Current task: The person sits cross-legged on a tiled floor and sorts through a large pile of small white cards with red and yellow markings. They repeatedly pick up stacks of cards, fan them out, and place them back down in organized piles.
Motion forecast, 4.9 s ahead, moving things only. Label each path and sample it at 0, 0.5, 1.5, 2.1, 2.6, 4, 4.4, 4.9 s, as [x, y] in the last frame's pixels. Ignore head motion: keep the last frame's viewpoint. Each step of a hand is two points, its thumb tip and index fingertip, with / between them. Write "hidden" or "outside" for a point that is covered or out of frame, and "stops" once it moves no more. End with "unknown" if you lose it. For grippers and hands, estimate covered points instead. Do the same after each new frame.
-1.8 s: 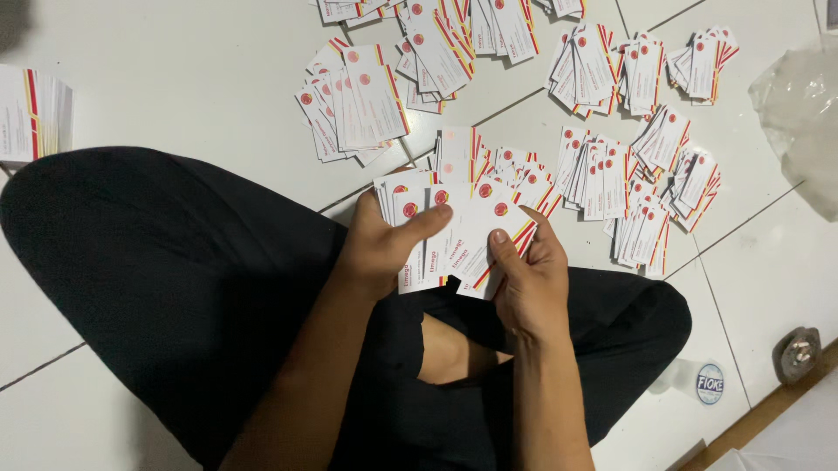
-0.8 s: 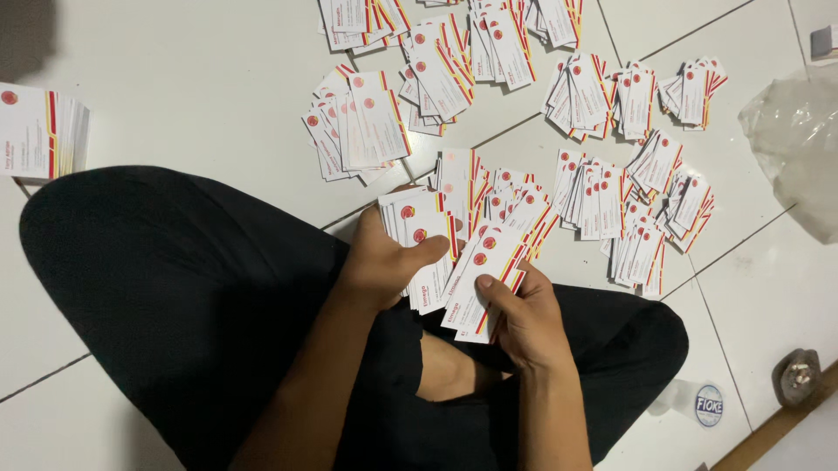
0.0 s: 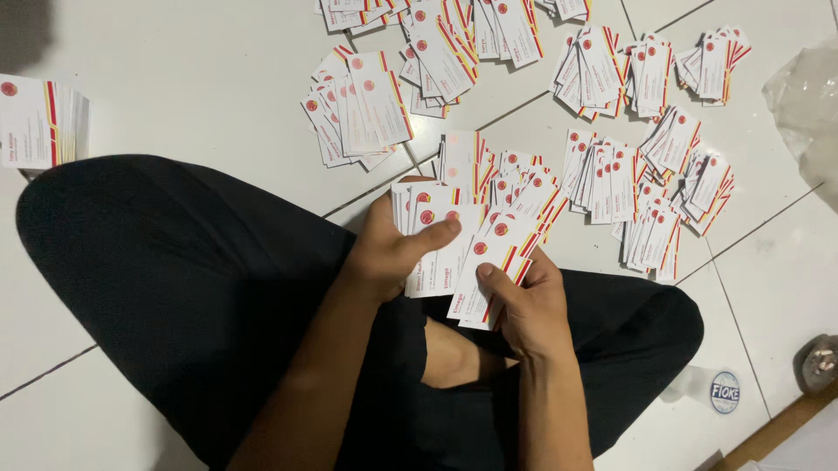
stack of white business cards: [432, 235] [436, 248] [421, 207] [395, 185] [422, 216] [424, 245] [428, 243] [433, 250]
small bunch of white business cards: [494, 268] [483, 263] [465, 215] [438, 61] stops
small bunch of white business cards: hidden hidden hidden hidden [487, 202] [495, 242] [476, 283] [523, 265]
left hand: [459, 228]/[451, 190] [468, 255]/[465, 212] [445, 203]/[436, 177] [398, 157]/[394, 163] [450, 198]/[425, 181] [460, 242]/[444, 213] [469, 254]/[457, 223] [472, 267]/[460, 236]
right hand: [475, 259]/[491, 243] [480, 265]/[485, 215] [471, 211]/[485, 165] [460, 37]/[486, 9] [464, 196]/[466, 186] [479, 242]/[483, 240] [464, 289]/[464, 276] [519, 262]/[553, 230]

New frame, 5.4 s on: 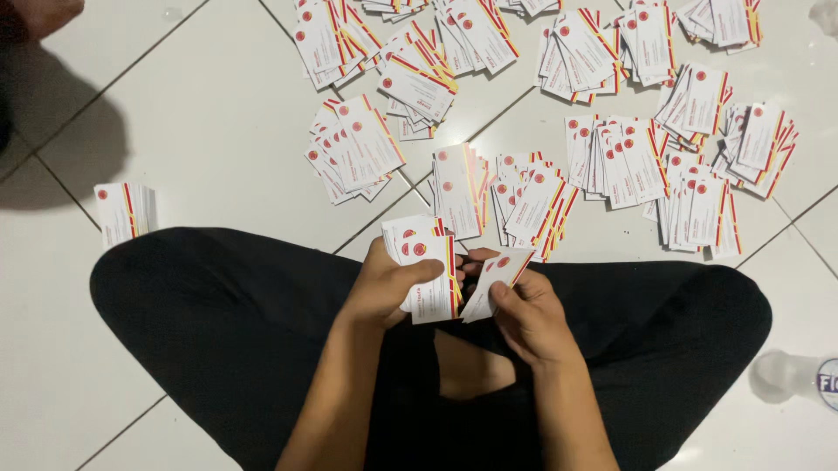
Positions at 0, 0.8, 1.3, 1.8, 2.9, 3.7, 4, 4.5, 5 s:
stack of white business cards: [424, 266] [435, 261] [424, 257] [417, 242] [422, 224] [422, 258] [429, 252] [437, 246] [430, 244]
small bunch of white business cards: [495, 281] [501, 255] [508, 113] [532, 133] hidden hidden hidden hidden hidden
small bunch of white business cards: hidden hidden hidden hidden hidden [497, 252] [488, 276] [507, 257] [493, 259]
left hand: [457, 268]/[452, 250] [462, 245]/[450, 231] [430, 235]/[445, 194] [438, 241]/[438, 196] [433, 215]/[424, 200] [461, 271]/[441, 227] [466, 268]/[446, 231] [465, 250]/[441, 217] [451, 242]/[437, 216]
right hand: [487, 282]/[474, 272] [495, 258]/[505, 236] [535, 145]/[529, 123] [531, 155]/[526, 129] [428, 239]/[437, 206] [471, 255]/[480, 241] [482, 274]/[483, 263] [508, 246]/[513, 220] [496, 252]/[492, 230]

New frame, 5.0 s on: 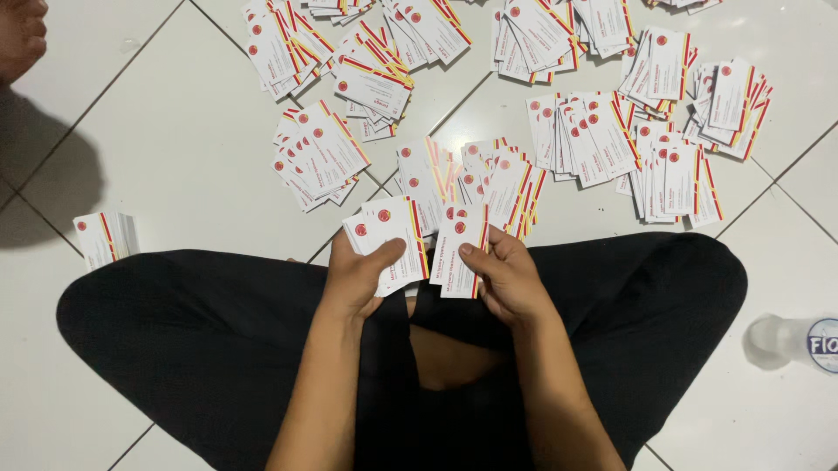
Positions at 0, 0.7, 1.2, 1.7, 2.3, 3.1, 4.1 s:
stack of white business cards: [389, 242] [386, 243] [368, 235] [360, 232] [377, 262] [228, 246] [363, 265]
small bunch of white business cards: [460, 250] [458, 248] [468, 203] [476, 86] [452, 269] [319, 149] [319, 149]
left hand: [408, 238]/[395, 214] [392, 230]/[394, 216] [365, 221]/[386, 207] [365, 209]/[366, 193] [401, 265]/[416, 222] [215, 223]/[240, 206] [387, 259]/[381, 234]
right hand: [456, 244]/[454, 221] [457, 251]/[452, 227] [461, 208]/[456, 180] [471, 107]/[476, 88] [434, 279]/[437, 250] [306, 150]/[338, 129] [409, 248]/[425, 229]

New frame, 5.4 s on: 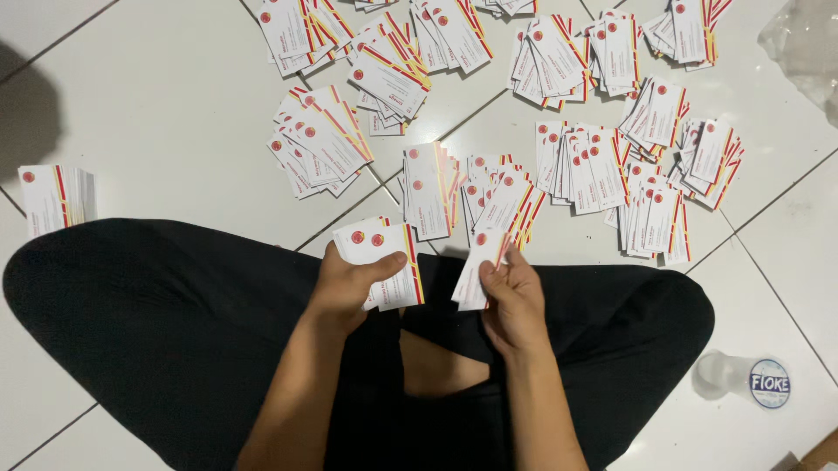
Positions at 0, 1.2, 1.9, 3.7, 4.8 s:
stack of white business cards: [382, 262] [434, 249] [424, 259] [436, 242] [354, 252]
small bunch of white business cards: [482, 267] [460, 282] [458, 274] [703, 23] [703, 23]
left hand: [411, 258]/[397, 240] [483, 255]/[463, 243] [452, 255]/[452, 231] [462, 221]/[436, 216] [394, 254]/[387, 209]
right hand: [486, 259]/[491, 234] [457, 284]/[461, 259] [465, 284]/[457, 247] [666, 66]/[680, 51] [443, 230]/[454, 219]

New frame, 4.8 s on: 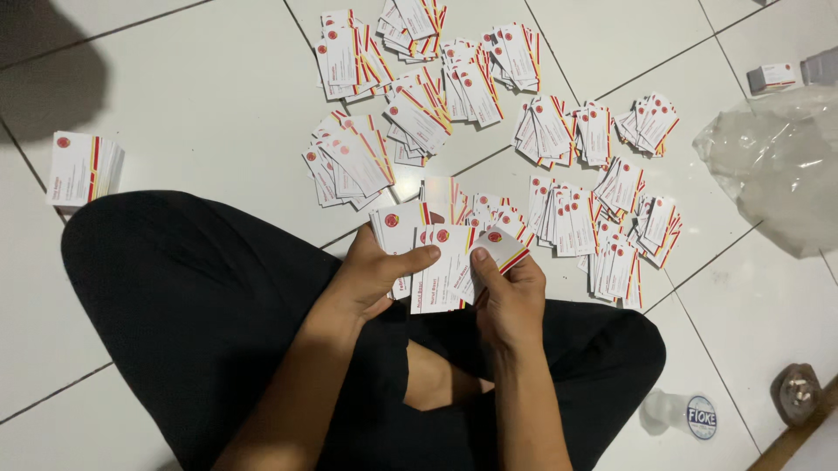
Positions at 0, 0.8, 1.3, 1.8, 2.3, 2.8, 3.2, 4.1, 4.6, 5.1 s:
stack of white business cards: [409, 249] [405, 250] [419, 244] [417, 242] [443, 224] [447, 276] [452, 266] [419, 256] [418, 255] [425, 243]
small bunch of white business cards: [495, 255] [458, 280] [476, 283] [508, 163] [500, 225] [581, 210] [577, 219] stops
small bunch of white business cards: hidden hidden hidden hidden hidden hidden hidden [475, 268] [470, 266] [485, 251]
left hand: [448, 252]/[437, 217] [446, 250]/[432, 230] [455, 258]/[441, 238] [441, 229]/[434, 234] [477, 245]/[469, 230] [461, 265]/[468, 267] [477, 259]/[463, 255] [444, 243]/[444, 229] [438, 254]/[432, 229] [435, 233]/[443, 226]
right hand: [477, 243]/[484, 236] [454, 262]/[464, 243] [471, 271]/[477, 255] [513, 191]/[515, 170] [510, 232]/[500, 205] [589, 227]/[597, 222] [536, 241]/[557, 220] [460, 266]/[468, 255] [458, 268]/[475, 249] [477, 254]/[488, 237]

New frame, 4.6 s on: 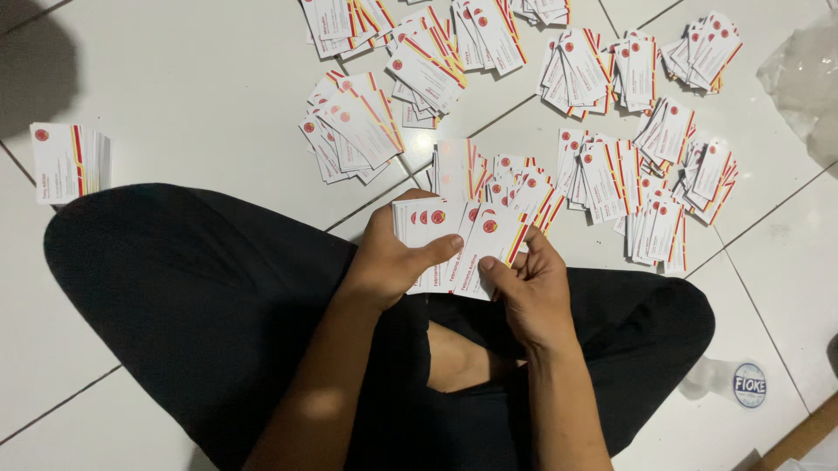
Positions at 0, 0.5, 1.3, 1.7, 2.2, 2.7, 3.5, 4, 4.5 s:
stack of white business cards: [429, 242] [436, 228] [409, 205] [435, 223] [453, 272] [500, 319] [537, 264] [538, 223] [523, 231]
small bunch of white business cards: [490, 251] [506, 229] [504, 113] [475, 237] [491, 280] [544, 297] [572, 292] [568, 247] [552, 252]
left hand: [452, 240]/[444, 211] [448, 216]/[457, 205] [428, 203]/[422, 178] [472, 241]/[465, 204] [487, 272]/[487, 251] [537, 343]/[536, 316] [570, 260]/[562, 239] [572, 215]/[559, 179] [561, 269]/[545, 217]
right hand: [475, 255]/[494, 231] [497, 233]/[509, 212] [526, 140]/[523, 117] [481, 253]/[482, 209] [481, 335]/[501, 283] [526, 342]/[554, 294] [570, 335]/[597, 290] [572, 303]/[599, 269] [537, 288]/[557, 270]

